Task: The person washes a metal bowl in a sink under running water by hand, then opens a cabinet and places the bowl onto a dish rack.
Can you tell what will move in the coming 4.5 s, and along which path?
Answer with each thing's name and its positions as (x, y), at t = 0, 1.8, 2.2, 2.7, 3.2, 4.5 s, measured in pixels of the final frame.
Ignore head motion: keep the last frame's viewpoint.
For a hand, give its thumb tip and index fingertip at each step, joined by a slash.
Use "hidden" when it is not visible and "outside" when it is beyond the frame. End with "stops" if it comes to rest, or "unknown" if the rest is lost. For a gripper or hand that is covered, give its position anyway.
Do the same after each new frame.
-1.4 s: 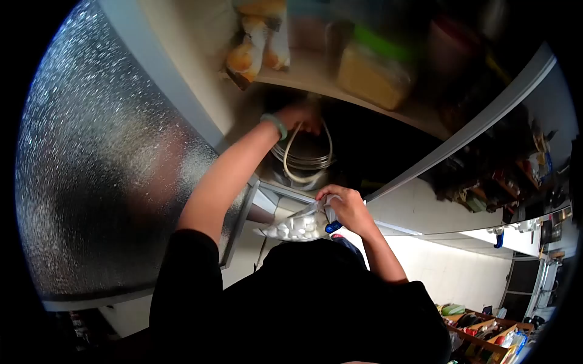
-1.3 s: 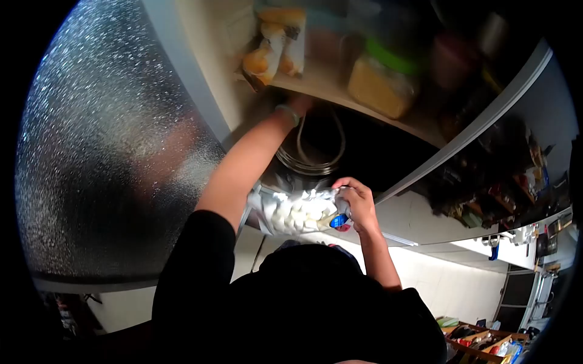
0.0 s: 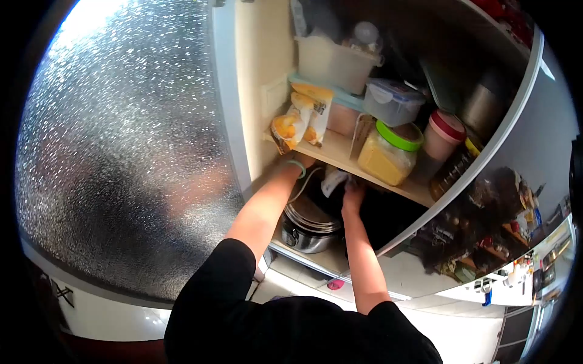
small metal bowl: hidden (490, 284) (486, 284) (521, 304) hidden hidden
left hand: (315, 150)/(316, 142) (495, 308)/(498, 303) (498, 303)/(501, 302) (519, 303)/(516, 297) (531, 323)/(532, 317) unknown
right hand: (350, 183)/(359, 176) (480, 305)/(475, 306) (483, 293)/(482, 292) (519, 313)/(516, 311) unknown

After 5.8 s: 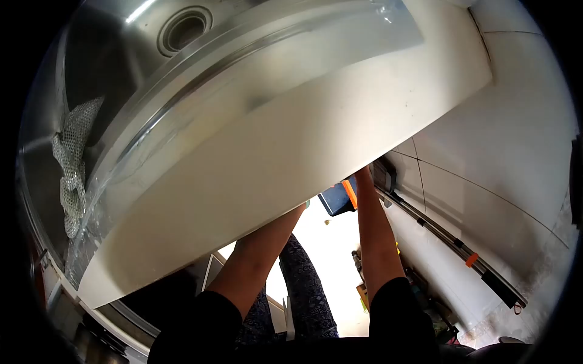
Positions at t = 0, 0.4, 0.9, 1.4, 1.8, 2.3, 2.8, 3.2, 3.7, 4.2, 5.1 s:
small metal bowl: hidden hidden hidden hidden hidden hidden (326, 211) (283, 279) hidden hidden hidden
left hand: (327, 168)/(322, 160) (329, 162)/(328, 157) (329, 167)/(326, 161) (316, 163)/(314, 158) (325, 161)/(320, 154) (323, 161)/(317, 155) (299, 208)/(299, 202) (265, 304)/(251, 252) unknown
right hand: (346, 149)/(347, 139) (327, 153)/(330, 142) (323, 166)/(324, 155) (339, 141)/(341, 138) (331, 145)/(335, 140) (325, 152)/(328, 147) (345, 141)/(347, 139) (357, 131)/(355, 131) (267, 205)/(290, 263) unknown

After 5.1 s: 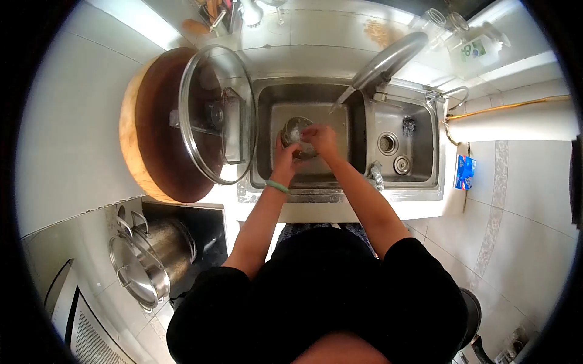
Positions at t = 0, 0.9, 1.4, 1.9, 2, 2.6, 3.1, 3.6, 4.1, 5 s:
small metal bowl: (299, 136) (312, 138) (311, 139) (309, 143) (311, 145) (317, 141) (313, 139) (310, 137) (310, 140) (312, 144)
gray mesh dishcloth: (375, 177) (340, 140) (301, 146) (305, 153) (308, 149) (306, 134) (324, 133) (321, 129) (311, 137) (314, 141)
left hand: (298, 146)/(284, 131) (305, 150)/(288, 133) (302, 154)/(290, 135) (300, 154)/(289, 134) (304, 155)/(292, 135) (310, 156)/(305, 140) (313, 150)/(297, 135) (309, 148)/(291, 132) (308, 150)/(292, 133) (313, 152)/(294, 137)
right hand: (306, 136)/(305, 130) (338, 144)/(339, 132) (299, 146)/(298, 140) (309, 157)/(305, 152) (312, 156)/(310, 150) (304, 136)/(305, 131) (305, 138)/(307, 132) (309, 142)/(306, 136) (315, 145)/(311, 137) (312, 136)/(315, 133)

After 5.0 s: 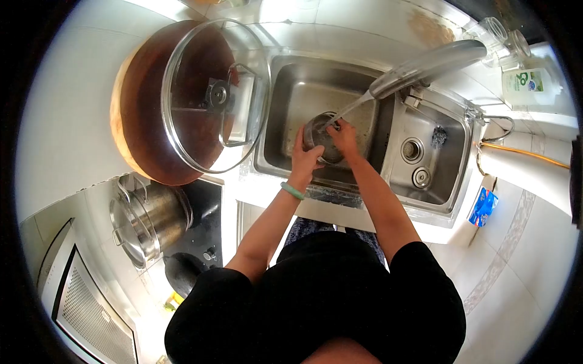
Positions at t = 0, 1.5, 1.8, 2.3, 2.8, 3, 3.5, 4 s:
small metal bowl: (324, 139) (321, 137) (322, 138) (308, 127) (294, 136) (289, 144) (380, 169) (547, 118)
gray mesh dishcloth: (331, 132) (332, 131) (330, 129) (341, 143) (420, 131) (427, 119) (388, 178) (550, 129)
left hand: (323, 149)/(306, 127) (318, 147)/(303, 125) (321, 149)/(305, 125) (306, 142)/(292, 117) (286, 158)/(294, 131) (282, 168)/(289, 141) (364, 182)/(356, 155) (542, 122)/(528, 94)
right hand: (329, 126)/(334, 123) (327, 132)/(333, 121) (326, 132)/(332, 120) (339, 140)/(343, 132) (431, 114)/(421, 125) (437, 101)/(429, 113) (394, 177)/(393, 152) unknown

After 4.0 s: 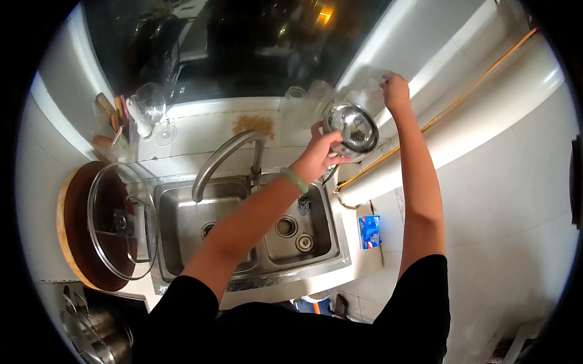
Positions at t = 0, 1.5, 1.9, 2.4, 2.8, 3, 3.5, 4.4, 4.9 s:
small metal bowl: (351, 129) (283, 206) (228, 235) (220, 237) (205, 243) (207, 243) (206, 236) (212, 233) (205, 235)
gray mesh dishcloth: (358, 135) (270, 213) (224, 250) (207, 243) (208, 246) (204, 242) (206, 248) (214, 224) (220, 210)
left hand: (340, 138)/(329, 126) (273, 225)/(259, 194) (225, 254)/(211, 229) (212, 260)/(198, 234) (198, 261)/(186, 231) (201, 261)/(188, 234) (205, 257)/(187, 227) (188, 236)/(194, 234) (194, 238)/(194, 235)
right hand: (382, 82)/(381, 80) (272, 218)/(269, 201) (226, 252)/(222, 240) (211, 246)/(211, 237) (212, 252)/(209, 247) (207, 245)/(202, 240) (202, 239)/(194, 240) (228, 223)/(224, 221) (221, 224)/(222, 216)

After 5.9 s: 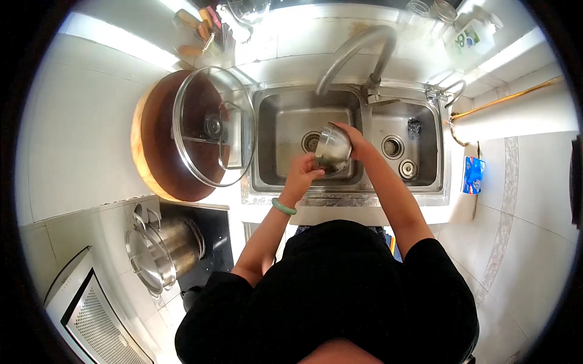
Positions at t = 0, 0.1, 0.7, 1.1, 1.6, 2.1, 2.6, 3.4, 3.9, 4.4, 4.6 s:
small metal bowl: (332, 148) (332, 142) (337, 142) (329, 133) (313, 138) (305, 144) (311, 147) (318, 154) stops
gray mesh dishcloth: (334, 164) (335, 170) (335, 169) (330, 171) (340, 165) (339, 139) (301, 164) stops
left hand: (323, 172)/(324, 161) (322, 171)/(323, 160) (326, 153)/(327, 147) (324, 159)/(322, 156) (315, 170)/(312, 159) (294, 162)/(293, 145) (282, 147)/(298, 140) (284, 146)/(304, 142) stops
right hand: (336, 123)/(324, 128) (342, 128)/(327, 132) (347, 130)/(332, 125) (347, 135)/(329, 132) (333, 144)/(338, 146) (326, 140)/(338, 140) (311, 164)/(306, 158) (309, 166)/(304, 160) (306, 167)/(303, 158) (305, 173)/(305, 166) (305, 171)/(307, 164)

